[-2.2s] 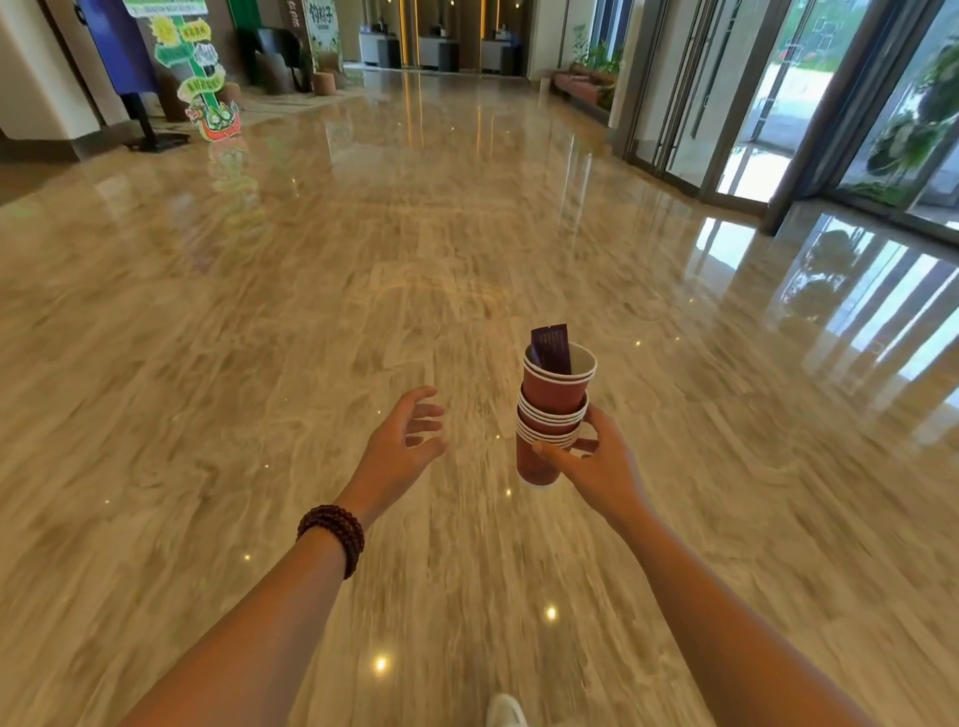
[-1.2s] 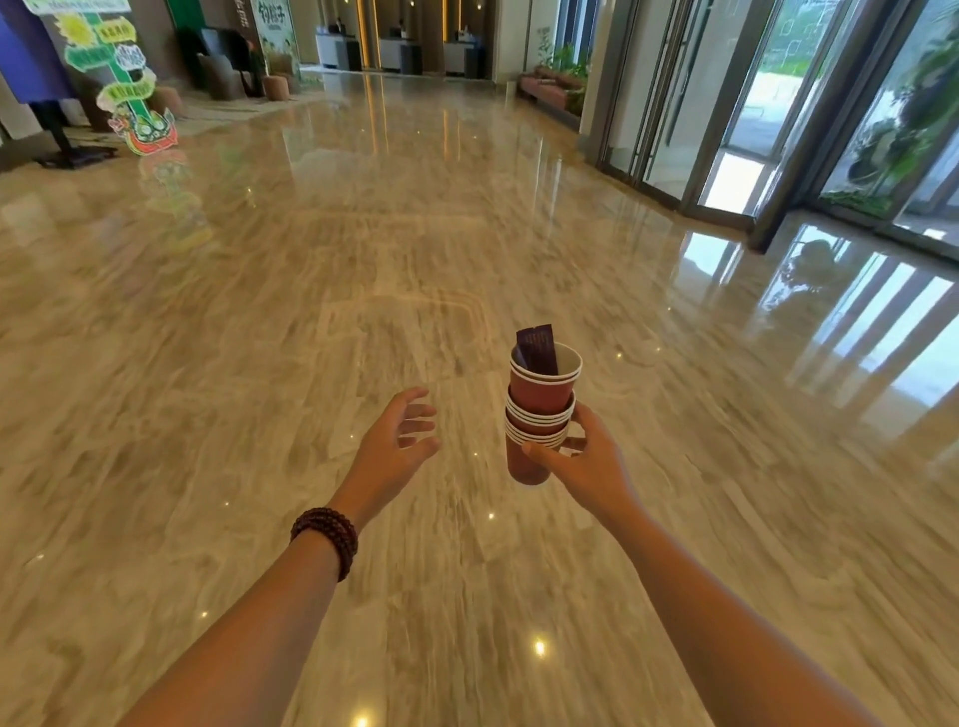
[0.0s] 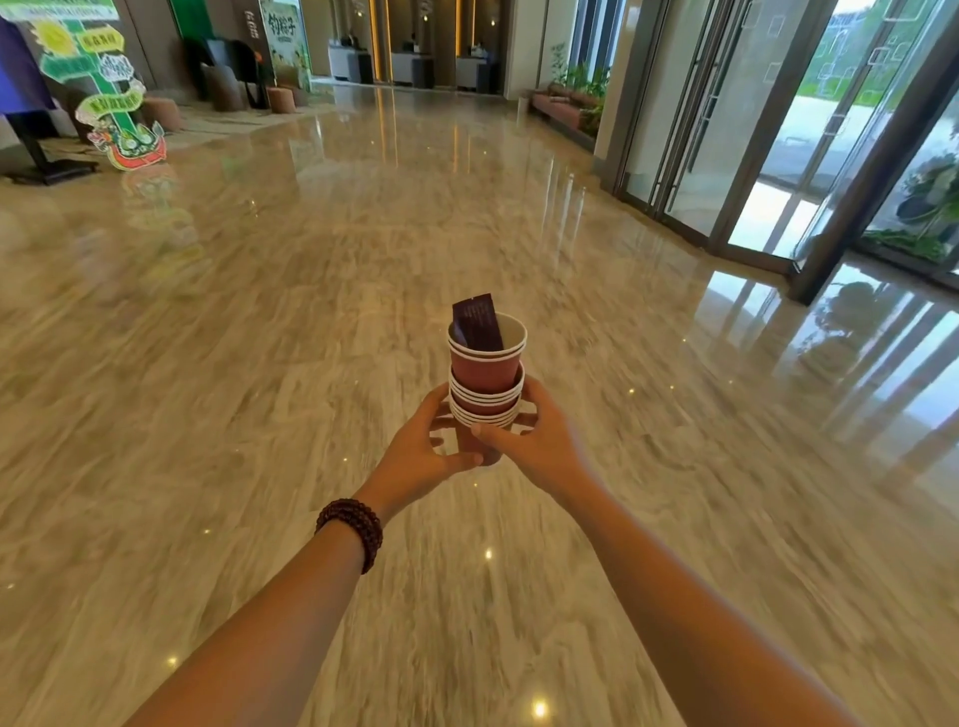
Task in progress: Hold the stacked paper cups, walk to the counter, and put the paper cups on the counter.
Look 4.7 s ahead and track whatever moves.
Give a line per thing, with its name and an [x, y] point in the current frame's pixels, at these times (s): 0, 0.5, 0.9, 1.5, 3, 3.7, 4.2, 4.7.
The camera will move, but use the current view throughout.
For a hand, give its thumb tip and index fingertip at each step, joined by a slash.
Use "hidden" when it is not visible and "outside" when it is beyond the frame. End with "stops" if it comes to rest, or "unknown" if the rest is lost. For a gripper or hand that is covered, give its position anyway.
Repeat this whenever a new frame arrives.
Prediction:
stack of red paper cups with sachets: [485, 390] [456, 297] [430, 246] [436, 204] [439, 152] [452, 135] [447, 120] [451, 118]
left hand: [492, 451]/[465, 382] [458, 326]/[443, 295] [432, 270]/[416, 245] [440, 222]/[425, 206] [443, 162]/[434, 154] [456, 144]/[448, 137] [449, 129]/[443, 122] [454, 125]/[447, 119]
right hand: [471, 423]/[501, 371] [443, 319]/[464, 290] [432, 257]/[459, 240] [470, 210]/[486, 204] [470, 161]/[478, 154] [485, 140]/[485, 143] [476, 127]/[476, 129] [481, 121]/[479, 124]

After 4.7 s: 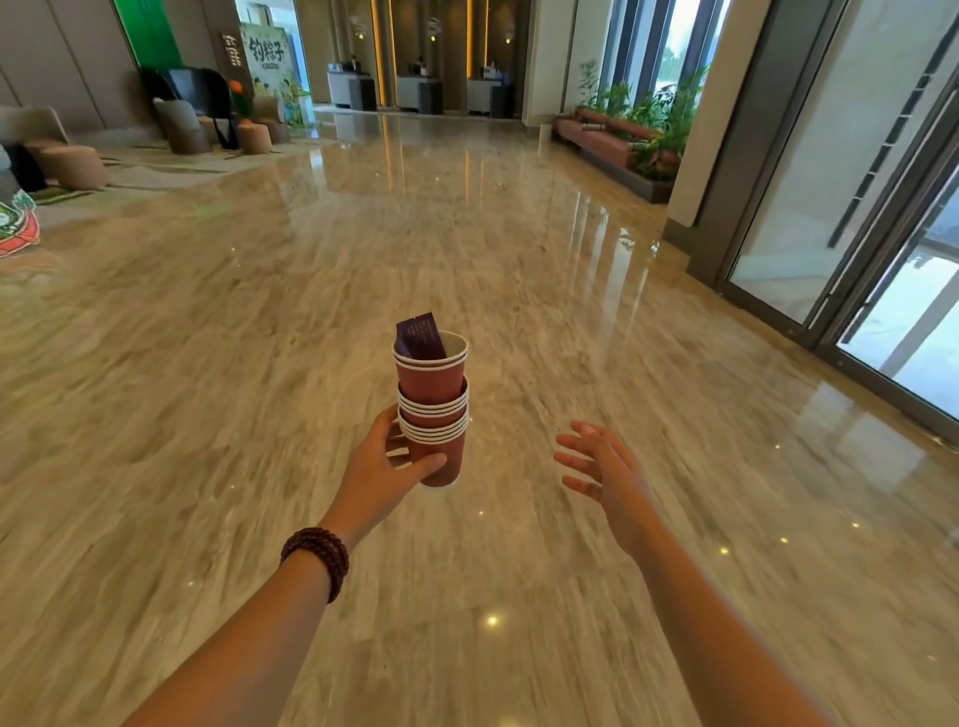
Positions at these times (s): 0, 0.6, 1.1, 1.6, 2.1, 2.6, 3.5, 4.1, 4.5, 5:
stack of red paper cups with sachets: [433, 406] [480, 295] [492, 229] [503, 206] [515, 184] [516, 168] [523, 154] [524, 146] [524, 142] [530, 135]
left hand: [444, 455]/[414, 405] [491, 323]/[468, 300] [497, 251]/[484, 230] [508, 221]/[496, 208] [520, 196]/[509, 187] [519, 178]/[511, 170] [526, 161]/[519, 156] [526, 153]/[520, 148] [525, 147]/[520, 144] [531, 141]/[527, 137]
right hand: [583, 428]/[568, 424] [575, 304]/[566, 307] [557, 243]/[553, 246] [558, 215]/[555, 218] [562, 190]/[559, 192] [551, 178]/[549, 179] [550, 158]/[549, 160] [547, 151]/[546, 152] [546, 145]/[545, 147] [549, 139]/[548, 141]

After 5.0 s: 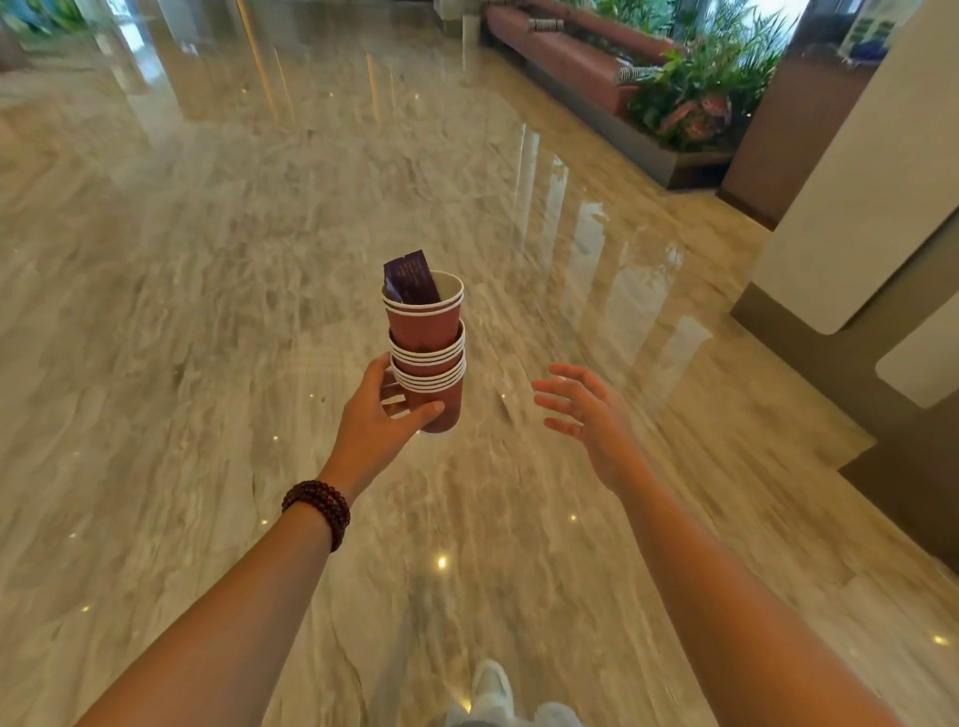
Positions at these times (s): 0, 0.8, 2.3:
stack of red paper cups with sachets: [427, 349] [442, 166] [542, 69]
left hand: [440, 402]/[410, 356] [449, 192]/[433, 172] [541, 83]/[536, 73]
right hand: [552, 378]/[546, 368] [515, 180]/[512, 180] [578, 84]/[577, 86]

